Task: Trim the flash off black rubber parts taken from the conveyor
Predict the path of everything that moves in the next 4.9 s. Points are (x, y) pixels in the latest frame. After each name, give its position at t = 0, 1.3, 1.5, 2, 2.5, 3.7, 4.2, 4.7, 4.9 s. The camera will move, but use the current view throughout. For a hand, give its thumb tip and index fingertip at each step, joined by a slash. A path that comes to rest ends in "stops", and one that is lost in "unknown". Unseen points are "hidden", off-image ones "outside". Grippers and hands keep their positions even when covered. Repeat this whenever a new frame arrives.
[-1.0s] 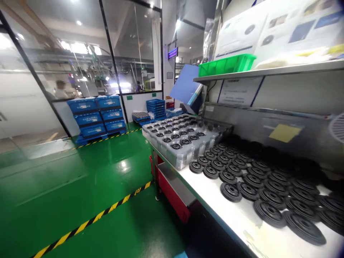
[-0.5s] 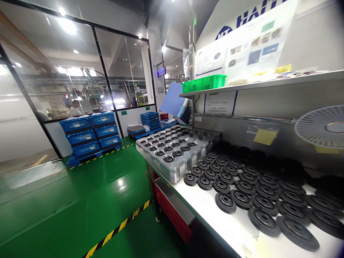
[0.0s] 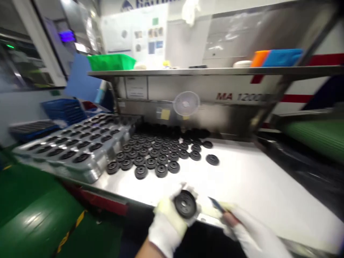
utility knife: hidden (196, 219) (202, 217) (196, 219) (197, 218) (200, 219) (206, 218) (209, 219) (202, 221)
black round rubber part: (185, 204) (189, 201) (189, 207) (190, 203) (191, 202) (197, 202) (197, 206) (199, 207) (197, 205)
left hand: (183, 188)/(187, 185) (194, 197)/(183, 177) (188, 192)/(189, 179) (195, 197)/(188, 180) (192, 193)/(186, 179) (198, 194)/(190, 176) (195, 192)/(192, 182) (198, 194)/(194, 183) (192, 190)/(192, 181)

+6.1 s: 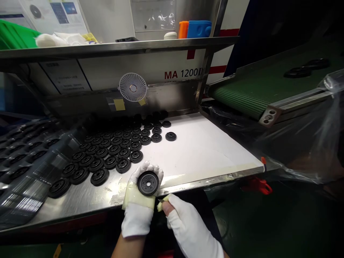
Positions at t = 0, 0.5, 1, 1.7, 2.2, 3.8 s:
utility knife: (164, 202) (188, 206) (192, 199) (172, 203) (182, 202) hidden
black round rubber part: (148, 183) (153, 182) (159, 195) (156, 197) (155, 197) (150, 198)
left hand: (144, 172)/(144, 166) (153, 171)/(151, 161) (164, 187)/(155, 175) (156, 193)/(148, 180) (157, 193)/(148, 182) (154, 193)/(145, 188)
right hand: (165, 201)/(168, 218) (182, 197)/(180, 201) (186, 202)/(183, 186) (175, 205)/(168, 193) (182, 207)/(173, 189) unknown

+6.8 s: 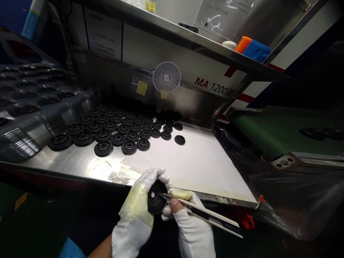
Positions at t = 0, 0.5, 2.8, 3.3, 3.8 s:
utility knife: (200, 212) (201, 214) outside outside outside
black round rubber part: (156, 197) (157, 199) (165, 153) stops
right hand: (171, 195)/(173, 191) (173, 196)/(174, 191) outside outside outside

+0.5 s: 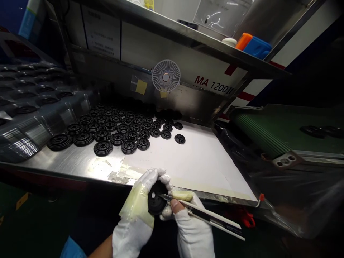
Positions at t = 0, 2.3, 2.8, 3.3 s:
utility knife: (201, 214) outside outside outside
black round rubber part: (157, 198) (165, 153) stops
right hand: (172, 195)/(174, 191) outside outside outside

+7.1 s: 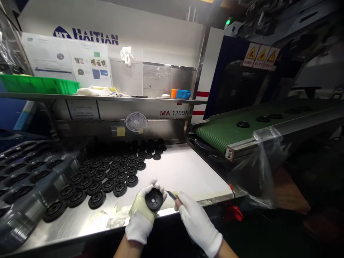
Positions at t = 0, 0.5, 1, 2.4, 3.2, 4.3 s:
utility knife: (175, 199) (170, 191) (166, 188) (161, 194) (156, 198) (161, 198)
black round rubber part: (154, 199) (160, 186) (155, 187) (152, 190) (153, 188) (155, 189)
left hand: (154, 185)/(155, 180) (160, 172)/(160, 172) (155, 177)/(154, 170) (152, 178)/(153, 172) (152, 177)/(149, 170) (155, 179)/(155, 171)
right hand: (177, 199)/(177, 207) (171, 191)/(169, 196) (167, 189)/(166, 195) (163, 196)/(161, 200) (159, 200)/(158, 204) (164, 199)/(163, 205)

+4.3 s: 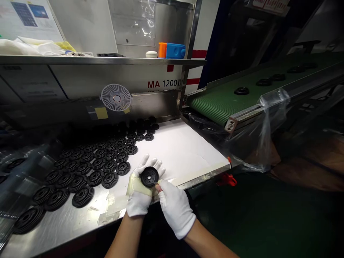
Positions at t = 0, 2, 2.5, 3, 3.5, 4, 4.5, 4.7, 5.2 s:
utility knife: (157, 185) (215, 85) (167, 154) (153, 176) (153, 180) (151, 183) (148, 186) (154, 182) (155, 184)
black round rubber part: (241, 91) (213, 95) (150, 168) (141, 179) (143, 178) (142, 179) (143, 176) (145, 179) (146, 179)
right hand: (160, 186)/(160, 192) (215, 93)/(215, 95) (169, 159)/(168, 162) (155, 177)/(156, 183) (155, 181)/(154, 186) (154, 183)/(153, 187) (151, 187)/(150, 192) (156, 184)/(155, 188) (157, 185)/(157, 189)

